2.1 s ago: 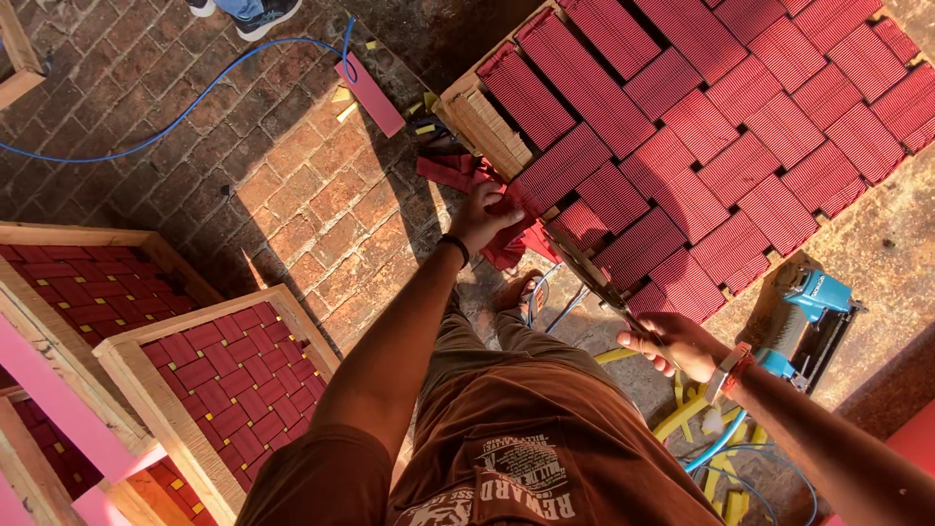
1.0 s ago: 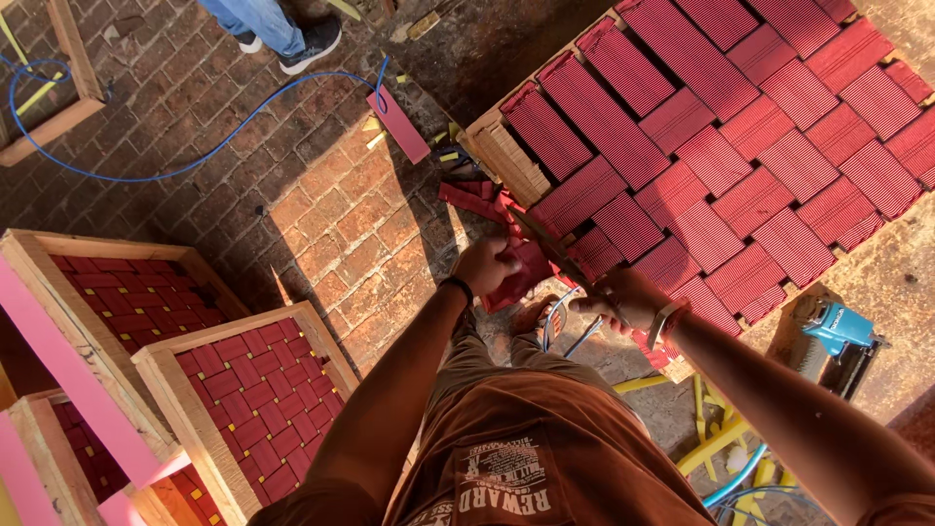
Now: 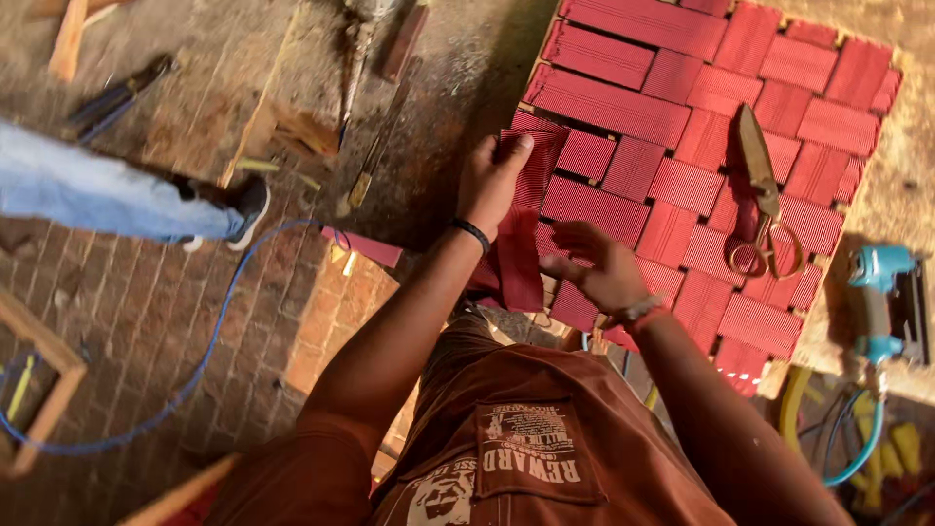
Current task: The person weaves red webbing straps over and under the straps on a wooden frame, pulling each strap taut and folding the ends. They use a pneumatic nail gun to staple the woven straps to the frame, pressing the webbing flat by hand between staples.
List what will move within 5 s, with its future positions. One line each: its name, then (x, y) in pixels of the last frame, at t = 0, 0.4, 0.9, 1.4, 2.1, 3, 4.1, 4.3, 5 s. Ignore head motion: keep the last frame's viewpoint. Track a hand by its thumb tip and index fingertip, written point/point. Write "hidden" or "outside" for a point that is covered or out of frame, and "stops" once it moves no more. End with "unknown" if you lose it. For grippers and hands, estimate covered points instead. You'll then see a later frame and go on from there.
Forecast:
red webbing strap: (526, 226) (575, 272) (564, 249) (581, 251) (552, 367) (529, 336) (530, 317) (531, 317) (581, 228)
red webbing strap: hidden (513, 235) (491, 156) (467, 66) (452, 142) stops
left hand: (526, 138)/(524, 151) (525, 169)/(518, 168) unknown
right hand: (550, 264)/(560, 233) (564, 287)/(567, 281) (564, 248)/(572, 234) (589, 236)/(600, 231) (566, 377)/(572, 361) (536, 333)/(551, 314) (544, 309)/(556, 293) (541, 310)/(554, 295) (528, 250)/(580, 211)

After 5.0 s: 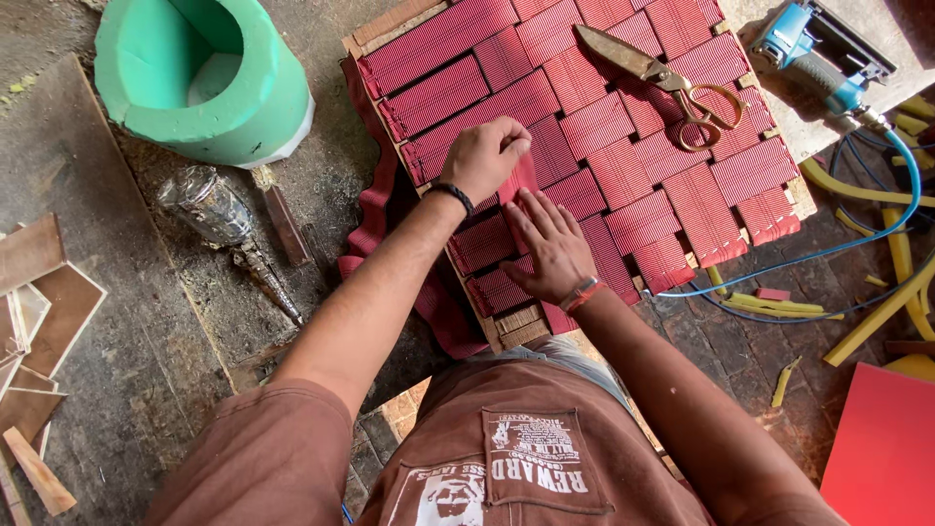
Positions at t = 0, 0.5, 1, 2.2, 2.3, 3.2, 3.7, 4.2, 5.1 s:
blue pneumatic nail gun: (818, 61) (818, 61) (818, 61) (818, 61) (818, 61) (818, 61) (818, 61) (823, 49) (536, 28)
red webbing strap: (526, 212) (548, 289) (547, 288) (512, 208) (515, 214) (521, 228) (482, 133) (486, 134) (479, 123)
left hand: (526, 145)/(523, 142) (485, 157)/(485, 163) (488, 166)/(495, 166) (464, 81)/(456, 82) (458, 67)/(453, 68) (446, 82)/(445, 87) outside (390, 1)/(373, 3) outside
right hand: (506, 266)/(513, 202) (480, 232)/(506, 209) (473, 226)/(505, 209) (454, 158)/(463, 95) (444, 158)/(455, 95) (456, 134)/(456, 104) (504, 119)/(500, 96) (781, 90)/(829, 37) (516, 76)/(541, 40)

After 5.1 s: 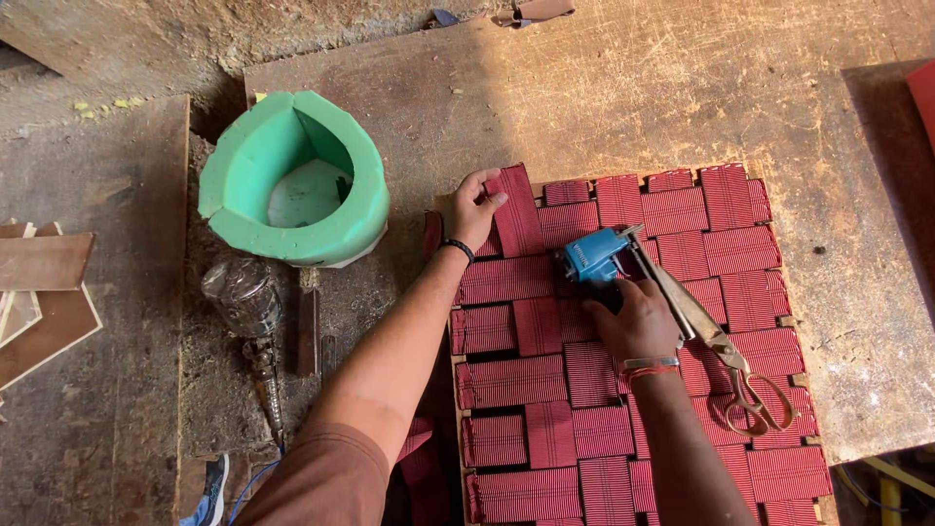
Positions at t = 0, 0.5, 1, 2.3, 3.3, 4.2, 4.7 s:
blue pneumatic nail gun: (619, 278) (654, 253) (654, 253) (555, 207) (601, 216) (633, 305) (633, 305)
red webbing strap: (418, 438) (418, 438) (418, 438) (418, 438) (418, 438) (395, 433) outside
left hand: (509, 192)/(500, 166) (525, 212)/(524, 198) (522, 198)/(517, 193) (511, 195)/(512, 166) (476, 189)/(479, 158) (432, 343)/(400, 299) (406, 437)/(406, 394)
right hand: (586, 304)/(619, 280) (549, 210)/(547, 191) (565, 217)/(578, 205) (549, 225)/(557, 231) (590, 234)/(606, 232) (531, 513)/(585, 458) (600, 506)/(612, 481)

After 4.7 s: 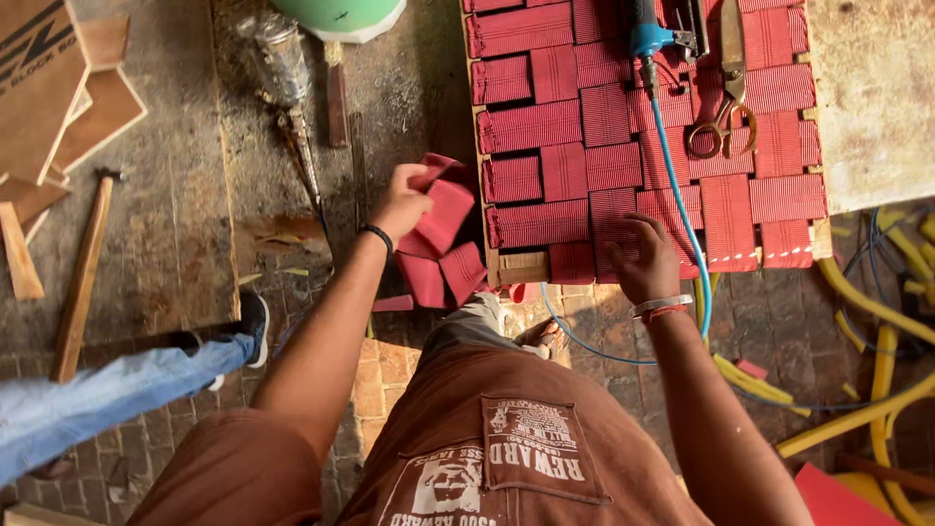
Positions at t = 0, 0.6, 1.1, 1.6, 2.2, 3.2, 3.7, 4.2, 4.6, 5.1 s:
red webbing strap: (440, 226) (518, 287) (577, 297) (604, 242) (623, 226) (570, 213) (628, 240) (595, 266) (627, 256) (588, 298)
left hand: (428, 203)/(427, 168) (500, 272)/(502, 239) (511, 250)/(478, 202) (578, 271)/(522, 238) (470, 292)/(473, 287) (527, 161)/(486, 127) (519, 281)/(532, 282) (572, 246)/(544, 175) (483, 164)/(503, 145) (567, 228)/(592, 225)
right hand: (607, 246)/(620, 222) (540, 307)/(533, 248) (618, 250)/(586, 242) (655, 182)/(603, 178) outside/(793, 3) (608, 216)/(589, 215) (782, 111)/(740, 123) (606, 167)/(571, 177) (678, 215)/(650, 227) (575, 273)/(593, 215)

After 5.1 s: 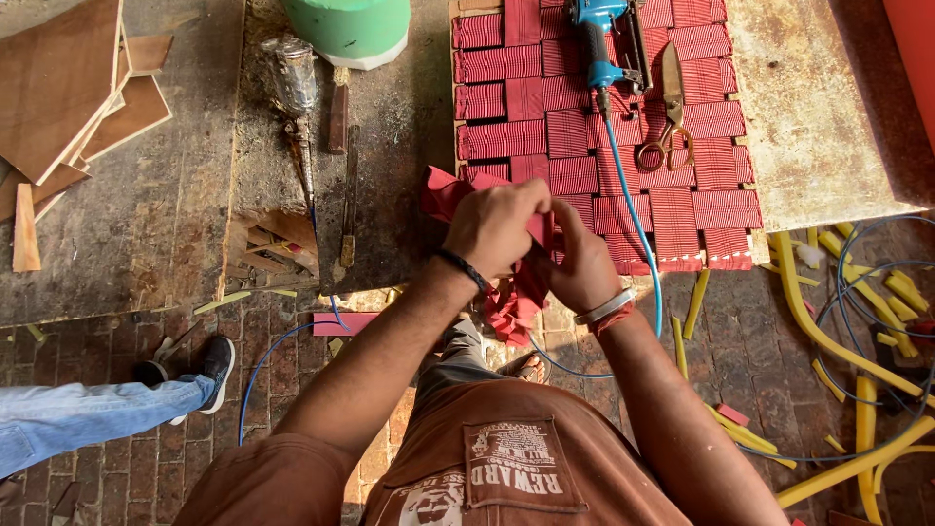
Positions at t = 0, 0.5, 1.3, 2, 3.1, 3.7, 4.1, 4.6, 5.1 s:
red webbing strap: (529, 248) (521, 239) (537, 229) (510, 260) (466, 274) (503, 261) (511, 273) (503, 272) (500, 272)
left hand: (523, 213)/(545, 210) (415, 183)/(431, 173) (418, 174)/(423, 160) (481, 221)/(497, 218) (443, 239)/(442, 227) (492, 190)/(499, 187) (517, 200)/(507, 205) (517, 212)/(519, 205) (509, 192)/(506, 183)
right hand: (529, 252)/(546, 201) (566, 263)/(563, 242) (629, 216)/(608, 209) (531, 244)/(519, 225) (486, 294)/(490, 288) (517, 243)/(517, 232) (530, 242)/(526, 237) (520, 242)/(520, 239) (503, 257)/(524, 247)

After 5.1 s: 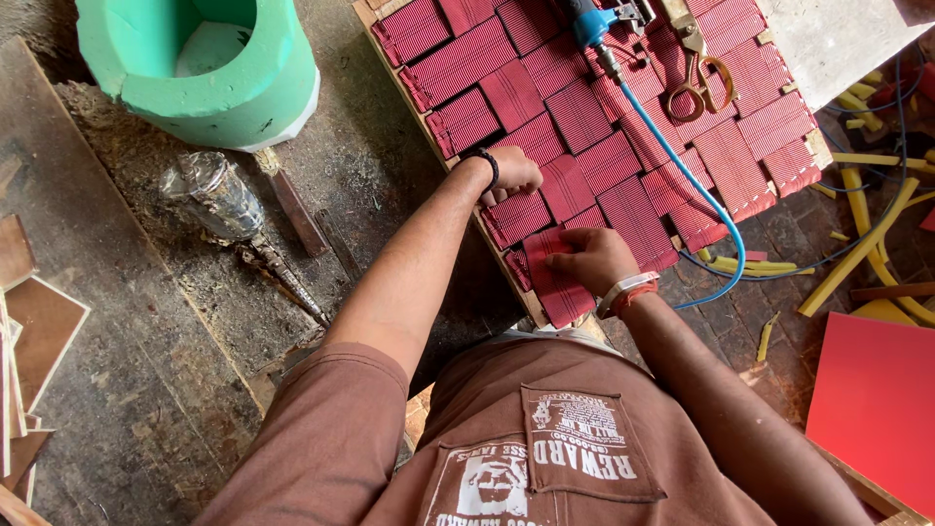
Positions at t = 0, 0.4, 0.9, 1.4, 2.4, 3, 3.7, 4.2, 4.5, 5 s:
red webbing strap: (555, 278) (552, 276) (536, 259) (530, 276) (526, 265) (530, 273) (530, 274) (526, 281) (535, 263) (525, 253)
left hand: (524, 190)/(520, 185) (523, 195)/(518, 191) (524, 191)/(515, 193) (528, 214)/(521, 211) (491, 173)/(483, 184) (501, 192)/(497, 201) (500, 193)/(495, 199) (498, 185)/(492, 189) (488, 163)/(481, 166) (441, 94)/(445, 99)
right hand: (553, 263)/(563, 237) (556, 265)/(557, 236) (524, 280)/(519, 241) (515, 284)/(532, 237) (525, 248)/(520, 236) (537, 242)/(526, 233) (528, 264)/(520, 234) (497, 269)/(522, 254) (539, 244)/(534, 224) (464, 193)/(473, 137)

